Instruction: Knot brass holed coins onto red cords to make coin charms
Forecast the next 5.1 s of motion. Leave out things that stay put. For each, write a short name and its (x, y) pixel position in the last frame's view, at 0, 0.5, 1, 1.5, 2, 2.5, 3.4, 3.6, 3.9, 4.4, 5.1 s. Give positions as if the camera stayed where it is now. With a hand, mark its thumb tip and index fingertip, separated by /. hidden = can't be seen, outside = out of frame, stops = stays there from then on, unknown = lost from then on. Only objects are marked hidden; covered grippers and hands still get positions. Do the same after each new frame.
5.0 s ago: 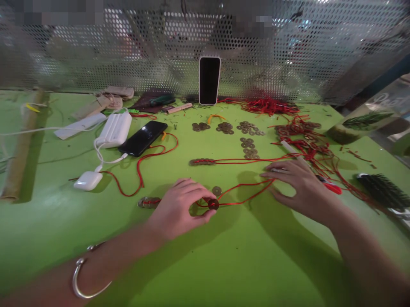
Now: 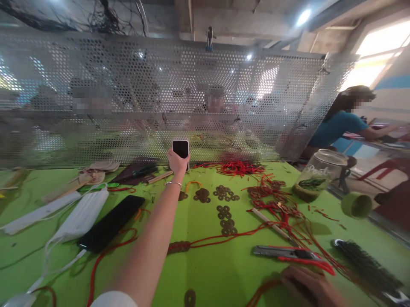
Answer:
left hand: (182, 152)/(174, 149) (184, 152)/(177, 148) outside/(176, 287) outside outside outside outside outside outside outside outside

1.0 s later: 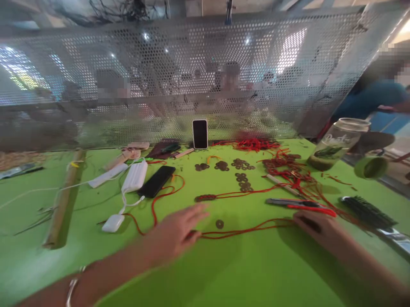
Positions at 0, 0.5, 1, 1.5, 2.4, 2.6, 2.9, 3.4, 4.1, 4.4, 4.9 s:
coin charm on red cord: (204, 235) (205, 234) (205, 235) (202, 234) (191, 234) (191, 234) (191, 234) (195, 235) stops
left hand: (196, 231)/(209, 211) (194, 295)/(202, 237) (191, 289)/(199, 238) (191, 284)/(201, 239) (191, 283)/(197, 272) (190, 281)/(197, 268) (183, 249)/(191, 247) (181, 249)/(194, 241) stops
right hand: (296, 218)/(292, 221) (318, 226)/(318, 227) (342, 225)/(341, 232) (301, 212)/(300, 205) (222, 225)/(223, 223) (222, 225)/(223, 224) (223, 225)/(223, 228) (225, 223)/(220, 221) (223, 222)/(218, 216) (223, 222)/(215, 215) (223, 222)/(216, 224)

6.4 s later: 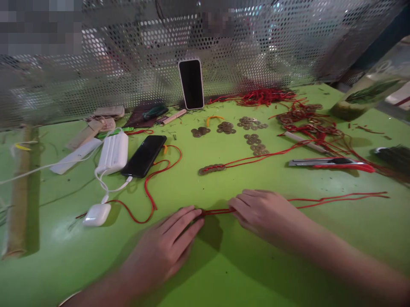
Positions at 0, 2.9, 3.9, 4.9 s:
coin charm on red cord: (206, 212) hidden (187, 202) (189, 202)
brass holed coin: hidden (269, 166) (250, 179) (247, 198)
right hand: (241, 211)/(240, 214) (272, 173)/(255, 162) (255, 182)/(251, 179) (257, 204)/(254, 206)

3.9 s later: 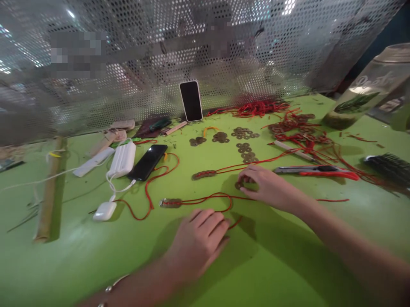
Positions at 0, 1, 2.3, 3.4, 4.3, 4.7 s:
brass holed coin: (239, 185) (230, 201) (224, 208) (231, 224) (239, 236) (237, 234)
left hand: (226, 235)/(228, 226) (209, 217)/(213, 218) (207, 221)/(208, 222) (221, 228)/(224, 229) (234, 235)/(236, 237) (234, 236)/(233, 238)
right hand: (243, 187)/(240, 185) (237, 207)/(234, 208) (221, 219)/(229, 214) (237, 225)/(237, 226) (256, 213)/(251, 207) (235, 220)/(229, 219)

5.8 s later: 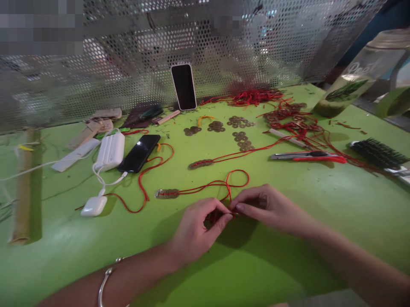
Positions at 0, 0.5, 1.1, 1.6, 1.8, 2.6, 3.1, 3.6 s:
brass holed coin: (233, 213) (231, 213) (229, 210) (229, 208) (228, 208) (221, 199) (223, 201) (217, 196)
left hand: (232, 216)/(228, 220) (231, 215)/(227, 220) (229, 212)/(224, 220) (227, 211)/(223, 219) (227, 211)/(222, 218) (217, 200)/(213, 208) (219, 203)/(217, 209) (212, 196)/(215, 198)
right hand: (235, 209)/(228, 213) (233, 221)/(230, 213) (238, 212)/(233, 210) (244, 215)/(231, 211) (243, 215)/(231, 211) (247, 199)/(250, 194) (253, 194)/(264, 192) (318, 159)/(338, 162)

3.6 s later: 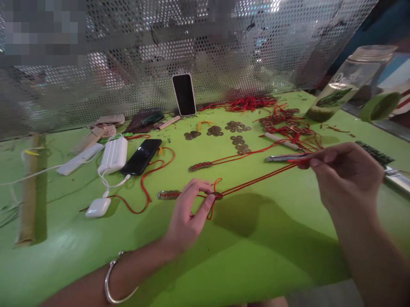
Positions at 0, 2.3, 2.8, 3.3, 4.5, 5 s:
coin charm on red cord: (176, 194) (193, 200) (195, 198) (192, 198) (195, 202) (196, 205)
brass holed coin: (217, 195) (196, 199) (197, 197) (195, 197) hidden hidden
left hand: (212, 195)/(214, 197) (197, 204)/(199, 195) (197, 202)/(201, 193) (197, 204)/(201, 188) (189, 206)/(189, 197) (192, 209)/(190, 200)

